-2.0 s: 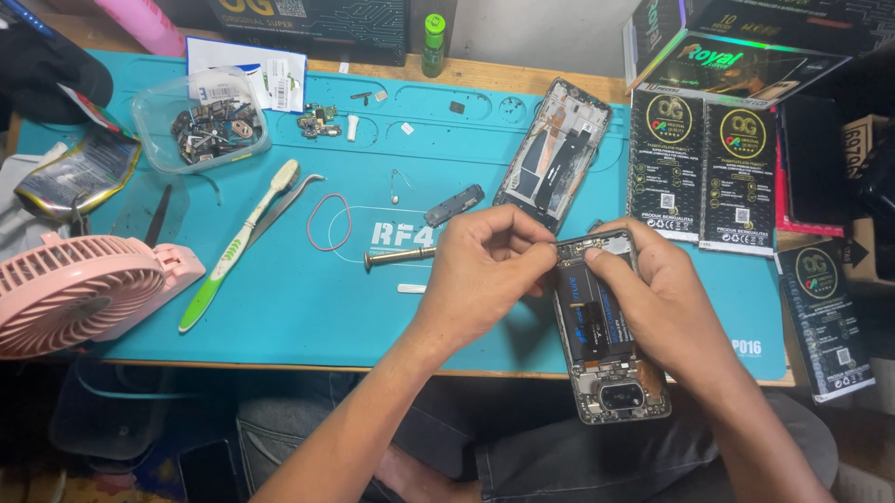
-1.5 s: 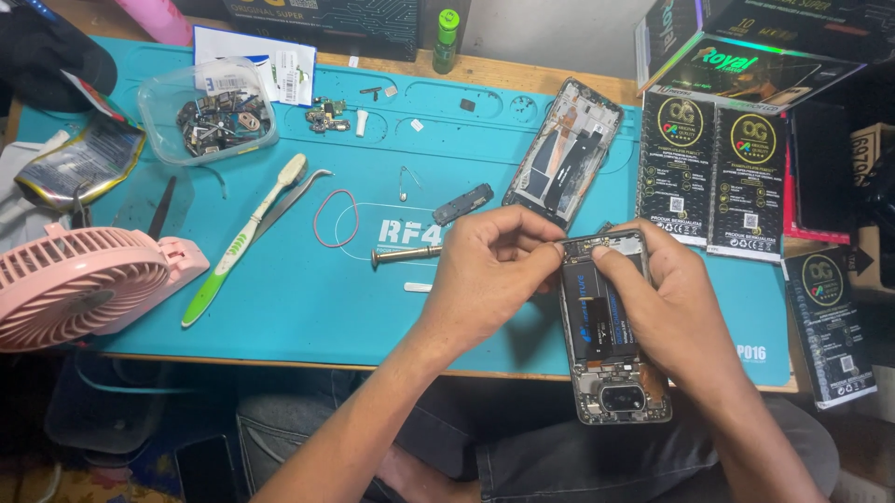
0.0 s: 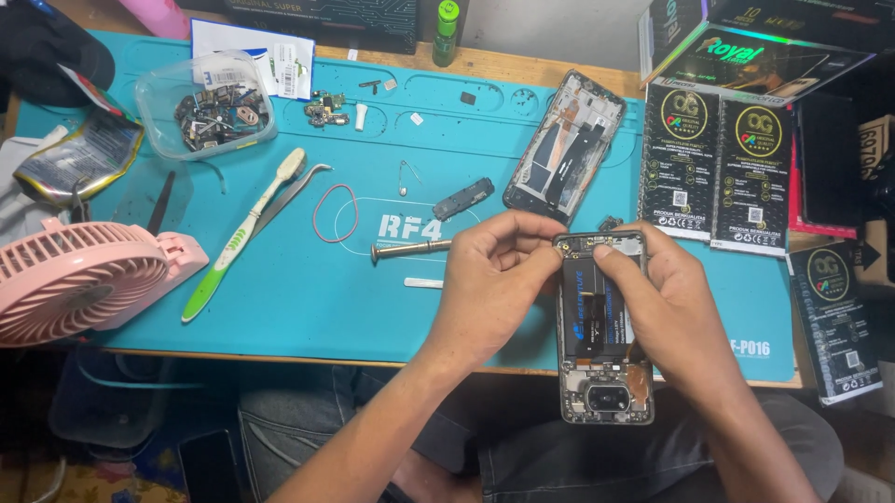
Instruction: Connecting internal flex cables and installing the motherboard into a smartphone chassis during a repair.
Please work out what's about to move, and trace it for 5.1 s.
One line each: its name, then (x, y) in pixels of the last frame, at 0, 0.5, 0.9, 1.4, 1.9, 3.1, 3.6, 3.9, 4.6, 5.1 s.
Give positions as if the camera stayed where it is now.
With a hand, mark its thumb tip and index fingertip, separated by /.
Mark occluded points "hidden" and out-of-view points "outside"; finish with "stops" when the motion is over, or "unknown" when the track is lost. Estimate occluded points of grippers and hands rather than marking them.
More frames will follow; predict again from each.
opened smartphone with battery: (604, 328) (577, 242) (612, 214) (689, 173) (694, 183) (647, 197) (643, 198) (645, 196) (655, 197) (661, 196)
small black circuit board: (578, 246) (654, 271) (658, 287) (702, 260) (703, 270) (681, 282) (674, 281) (676, 280) stops
left hand: (562, 248)/(569, 239) (538, 206)/(538, 205) (655, 106)/(615, 84) (673, 267)/(685, 250) (673, 273)/(690, 268) (660, 274)/(674, 283) (654, 280)/(671, 280) (664, 279)/(672, 282) (666, 276)/(681, 281) (665, 275)/(680, 280)
right hand: (599, 244)/(590, 250) (673, 235)/(618, 221) (673, 205)/(588, 190) (728, 191)/(668, 159) (744, 201)/(685, 169) (704, 205)/(635, 183) (707, 207)/(626, 178) (705, 208)/(636, 180) (719, 207)/(645, 174) (731, 206)/(647, 172)

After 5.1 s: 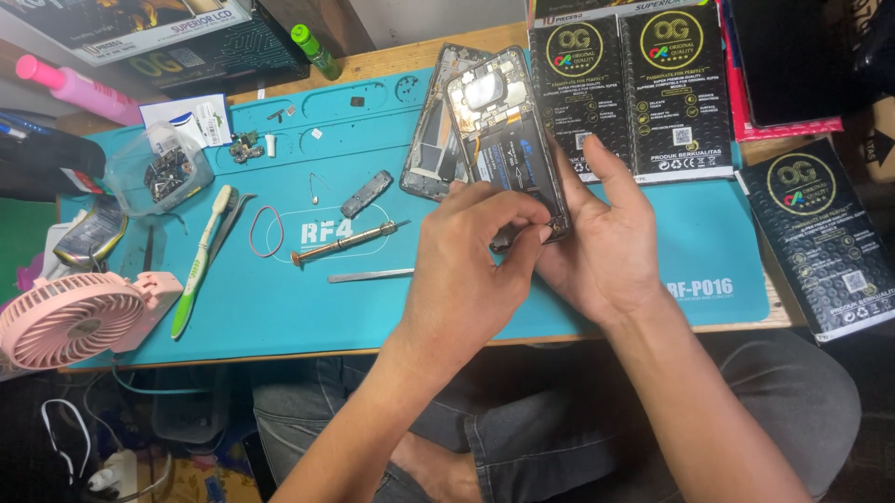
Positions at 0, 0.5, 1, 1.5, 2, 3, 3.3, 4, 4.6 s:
opened smartphone with battery: (508, 147) (508, 149) (507, 149) (508, 149) (513, 148) (552, 124) (550, 119) (540, 127) (565, 123)
small black circuit board: (551, 226) (551, 226) (549, 228) (553, 229) (561, 226) (577, 221) (574, 221) (578, 220) (582, 220)
left hand: (536, 226)/(546, 228) (519, 227)/(539, 232) (512, 224)/(546, 219) (535, 226)/(553, 228) (538, 231)/(559, 228) (540, 226)/(497, 202) (565, 221)/(537, 203) (564, 230)/(545, 203) (548, 210)/(513, 190)
right hand: (584, 139)/(502, 126) (583, 140)/(511, 126) (583, 138)/(511, 135) (587, 139)/(509, 131) (589, 141)/(509, 125) (632, 131)/(568, 102) (603, 150)/(568, 91) (593, 150)/(581, 90) (614, 133)/(583, 97)

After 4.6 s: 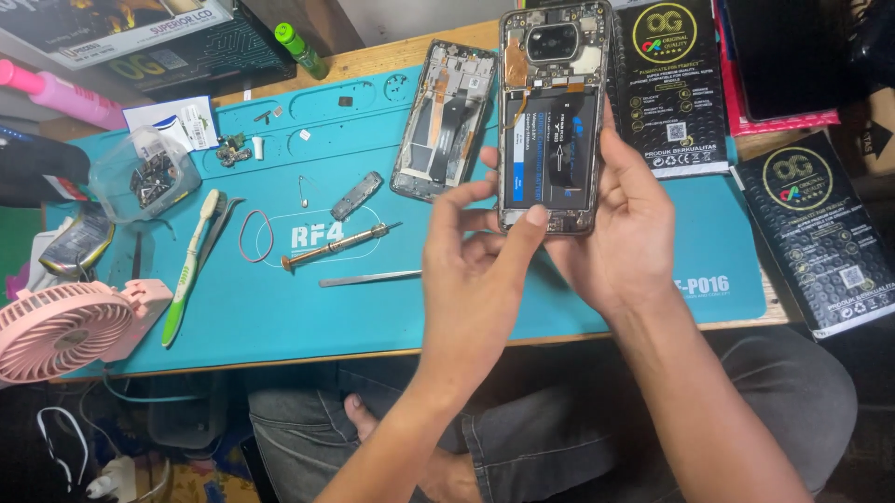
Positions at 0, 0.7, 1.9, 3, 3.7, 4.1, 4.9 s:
opened smartphone with battery: (551, 122) (531, 130) (490, 173) (514, 157) (502, 168) (563, 126) (594, 141)
green and white toothbrush: (190, 267) (190, 267) (190, 267) (190, 267) (190, 267) (190, 267) (215, 224)
small black circuit board: (571, 221) (559, 228) (501, 261) (511, 263) (508, 293) (489, 269) (483, 269)
left hand: (535, 212)/(500, 191) (534, 232)/(525, 238) (483, 268)/(487, 264) (503, 266)/(512, 267) (498, 299)/(537, 267) (480, 273)/(487, 270) (205, 267)/(196, 241)
right hand: (601, 131)/(569, 95) (583, 142)/(550, 90) (600, 142)/(482, 114) (579, 174)/(521, 106) (561, 192)/(505, 127) (615, 149)/(604, 83) (638, 114)/(569, 91)

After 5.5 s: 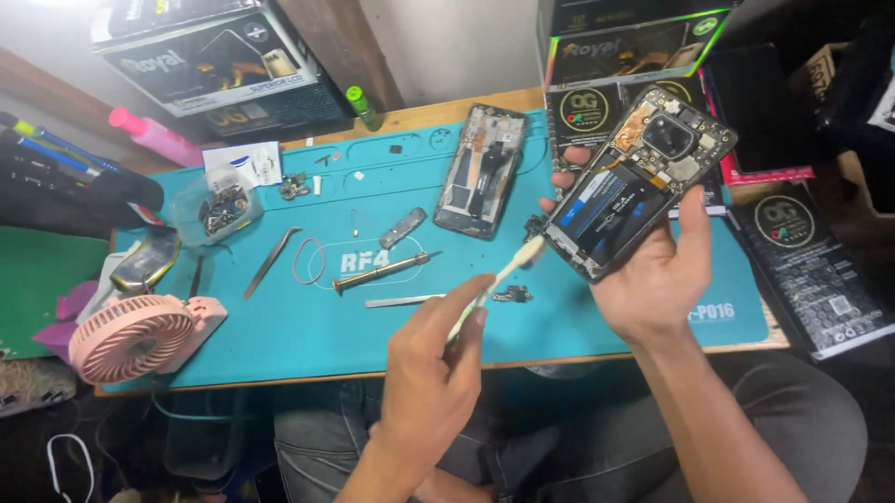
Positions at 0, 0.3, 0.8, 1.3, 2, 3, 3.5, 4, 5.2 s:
opened smartphone with battery: (638, 182) (663, 176) (671, 176) (625, 189) (596, 191) (567, 197) (567, 193) (564, 193) (571, 195)
green and white toothbrush: (487, 289) (542, 286) (541, 278) (293, 251) (252, 262) stops
small black circuit board: (512, 295) (512, 295) (512, 295) (512, 295) (516, 294) (578, 275) stops
left hand: (480, 315)/(492, 278) (517, 314)/(541, 276) (511, 309)/(539, 268) (284, 281)/(282, 253) (510, 300)/(516, 284) (563, 267)/(574, 274) (563, 261)/(573, 269) (558, 258)/(574, 267) (549, 286)/(584, 261)
right hand: (697, 188)/(603, 150) (725, 183)/(624, 143) (736, 178)/(635, 142) (686, 182)/(603, 140) (647, 182)/(579, 151) (626, 190)/(538, 171) (623, 183)/(530, 172) (621, 182)/(532, 165) (627, 180)/(539, 169)

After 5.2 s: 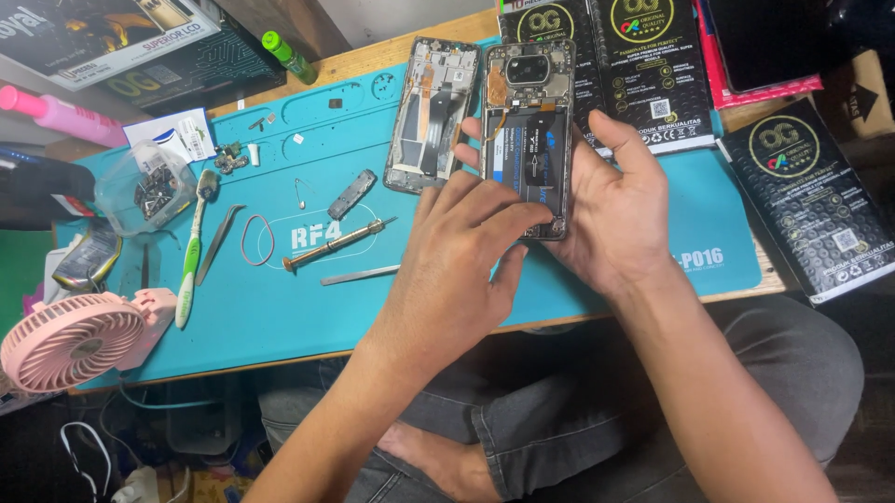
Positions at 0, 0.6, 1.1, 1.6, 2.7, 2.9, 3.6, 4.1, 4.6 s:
opened smartphone with battery: (527, 140) (529, 141) (526, 142) (513, 145) (515, 139) (515, 142) (514, 148) (529, 135) (555, 118)
small black circuit board: (544, 229) (544, 231) (545, 232) (544, 232) (549, 225) (552, 227) (550, 234) (556, 223) (562, 212)
left hand: (512, 249)/(547, 217) (526, 247)/(544, 219) (532, 247)/(545, 225) (528, 230)/(535, 230) (527, 228)/(539, 224) (535, 223)/(543, 226) (529, 224)/(545, 235) (515, 240)/(553, 224) (501, 237)/(554, 195)
right hand: (591, 115)/(490, 111) (586, 118)/(488, 112) (570, 118)/(484, 114) (557, 120)/(477, 112) (557, 115)/(473, 116) (556, 117)/(472, 119) (552, 120)/(470, 121) (574, 108)/(486, 111) (606, 95)/(525, 71)

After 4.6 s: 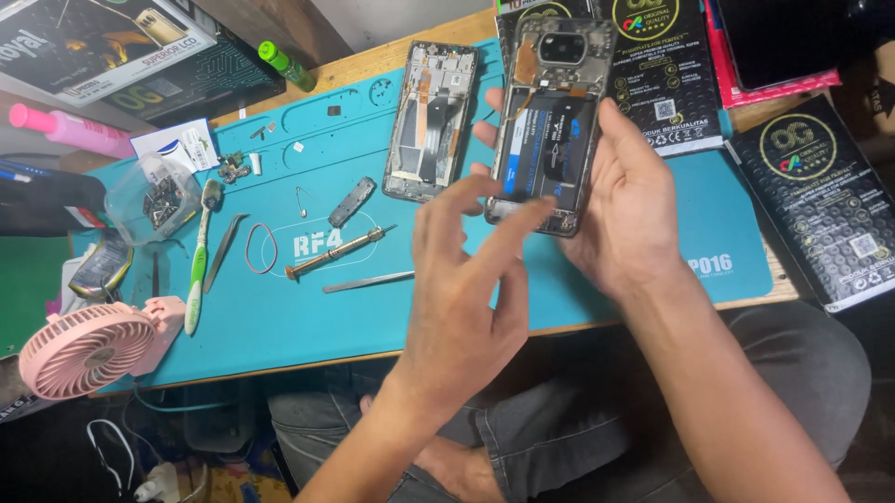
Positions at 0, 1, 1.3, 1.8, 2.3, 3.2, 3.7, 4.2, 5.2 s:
opened smartphone with battery: (551, 126) (509, 254) (518, 249) (515, 251) (518, 256) (509, 257) (509, 259) (515, 254) (517, 248)
small black circuit board: (559, 222) (472, 188) (476, 192) (471, 198) (477, 200) (471, 199) (469, 199) (476, 195) (476, 190)
left hand: (496, 249)/(547, 208) (453, 183)/(470, 172) (469, 212)/(477, 173) (451, 203)/(470, 191) (452, 205)/(469, 201) (460, 202)/(473, 195) (457, 203)/(469, 197) (459, 197)/(478, 189) (463, 200)/(477, 183)
right hand: (602, 102)/(520, 78) (494, 205)/(486, 170) (491, 191)/(506, 191) (484, 202)/(498, 199) (483, 205)/(500, 205) (493, 195)/(493, 203) (493, 189)/(500, 209) (502, 185)/(509, 204) (492, 190)/(499, 188)

